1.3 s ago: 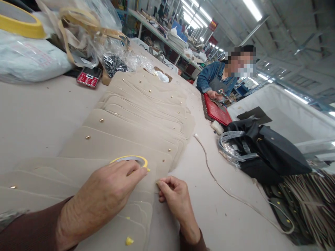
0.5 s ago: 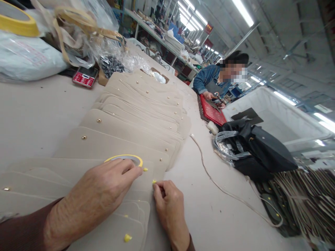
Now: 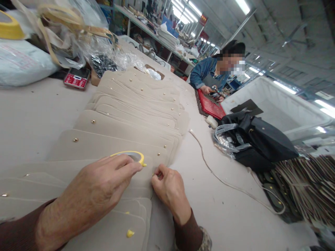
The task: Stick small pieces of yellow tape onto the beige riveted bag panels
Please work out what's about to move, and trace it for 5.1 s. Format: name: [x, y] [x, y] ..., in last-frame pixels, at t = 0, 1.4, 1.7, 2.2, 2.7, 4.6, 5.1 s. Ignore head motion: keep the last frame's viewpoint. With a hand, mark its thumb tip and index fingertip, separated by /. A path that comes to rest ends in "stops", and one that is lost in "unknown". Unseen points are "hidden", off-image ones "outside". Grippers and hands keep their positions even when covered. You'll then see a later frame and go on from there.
thin yellow tape roll: [127, 160] [122, 164] [124, 163] [111, 154] [106, 155] hidden outside
small yellow tape piece: hidden hidden [161, 163] [157, 156] [159, 157] hidden hidden
left hand: [132, 171]/[141, 170] [127, 174]/[134, 180] [131, 173]/[140, 182] [113, 167]/[126, 169] [119, 163]/[124, 169] unknown
right hand: [157, 179]/[153, 178] [148, 180]/[140, 185] [159, 160]/[159, 166] [161, 157]/[156, 161] [163, 158]/[160, 161] [141, 173]/[135, 170] [134, 183]/[132, 176]

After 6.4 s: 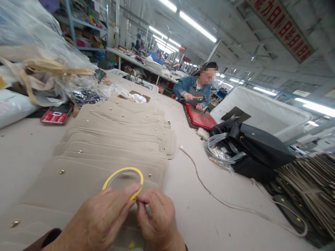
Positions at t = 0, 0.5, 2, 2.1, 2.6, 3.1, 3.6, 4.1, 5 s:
thin yellow tape roll: [123, 185] [116, 188] [112, 209] [113, 209] [114, 211] [113, 211] [109, 209] [114, 206] [120, 198]
left hand: [128, 202]/[140, 191] [127, 200]/[133, 207] [108, 231]/[124, 236] [108, 233]/[124, 239] [109, 237]/[124, 243] [108, 235]/[121, 245] [121, 219]/[141, 198] [118, 220]/[136, 208] [120, 218]/[128, 226]
right hand: [145, 200]/[136, 205] [145, 200]/[135, 206] [145, 222]/[145, 215] [149, 222]/[148, 223] [146, 224]/[143, 228] [143, 223]/[139, 228] [142, 214]/[135, 214] [136, 219]/[125, 228] [148, 192]/[148, 197]

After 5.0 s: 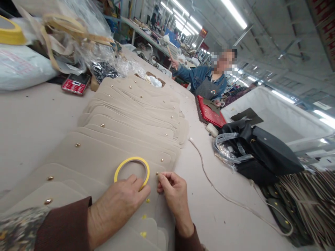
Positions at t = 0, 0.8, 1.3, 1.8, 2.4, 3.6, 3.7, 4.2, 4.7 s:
thin yellow tape roll: [132, 174] [132, 174] [132, 163] [135, 172] [140, 171] [127, 162] [126, 167] [126, 170] [126, 170]
small yellow tape piece: [158, 175] [156, 173] [148, 201] stops
small yellow tape piece: hidden hidden hidden hidden hidden hidden [159, 178] [153, 182] [153, 180]
left hand: [132, 191]/[138, 199] [133, 191]/[139, 197] [137, 175]/[146, 182] [145, 187]/[153, 178] [144, 183]/[147, 194] [135, 174]/[140, 178] [131, 179]/[138, 186] [127, 183]/[136, 190] [128, 183]/[137, 189]
right hand: [159, 174]/[157, 178] [160, 177]/[155, 178] [154, 185]/[151, 187] [153, 185]/[147, 189] [161, 177]/[160, 181] [155, 183]/[152, 180] [157, 179]/[155, 178] [155, 184]/[151, 189] [158, 180]/[158, 175]

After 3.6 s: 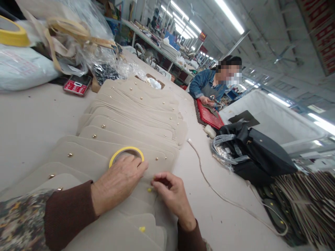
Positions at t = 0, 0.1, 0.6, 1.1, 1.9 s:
thin yellow tape roll: [127, 161] [126, 166] [126, 169] [126, 169] [131, 163]
small yellow tape piece: hidden [158, 177] [153, 182] [152, 180] hidden
left hand: [134, 173]/[140, 177] [131, 178]/[138, 184] [127, 182]/[135, 188] [128, 182]/[137, 188] [137, 177]/[143, 184]
right hand: [154, 182]/[152, 179] [156, 178]/[155, 177] [154, 183]/[151, 188] [157, 179]/[157, 174] [154, 190]/[149, 194]

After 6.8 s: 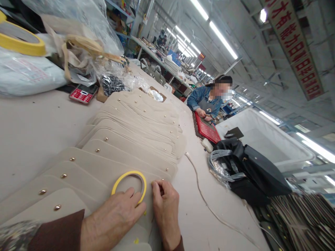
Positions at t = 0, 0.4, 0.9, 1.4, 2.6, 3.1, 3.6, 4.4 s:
thin yellow tape roll: [129, 190] [125, 186] [123, 161] [125, 176] [137, 193] [140, 191] [144, 190] [126, 186]
left hand: [126, 207]/[134, 216] [124, 200]/[132, 210] [127, 174]/[133, 177] [129, 189]/[134, 193] [143, 211]/[159, 192] unknown
right hand: [156, 183]/[151, 187] [154, 192]/[150, 195] [155, 185]/[149, 183] [159, 199]/[156, 188] [153, 209]/[147, 206] [158, 210]/[150, 212] [165, 190]/[163, 197] [156, 206]/[154, 212]

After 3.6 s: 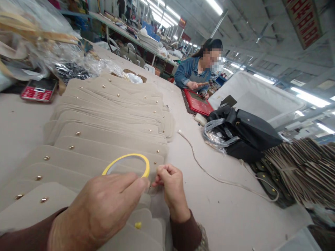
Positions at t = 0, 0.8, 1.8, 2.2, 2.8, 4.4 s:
thin yellow tape roll: [126, 171] [117, 173] [118, 176] [128, 164] [128, 168] [129, 168]
left hand: [136, 182]/[140, 187] [121, 187]/[130, 194] [122, 190]/[129, 198] [127, 180]/[139, 186] [135, 181]/[148, 172] [131, 182]/[138, 189]
right hand: [154, 167]/[155, 174] [150, 183]/[151, 188] [153, 188]/[148, 192] [152, 185]/[147, 189] [148, 182]/[139, 186] [155, 162]/[157, 160]

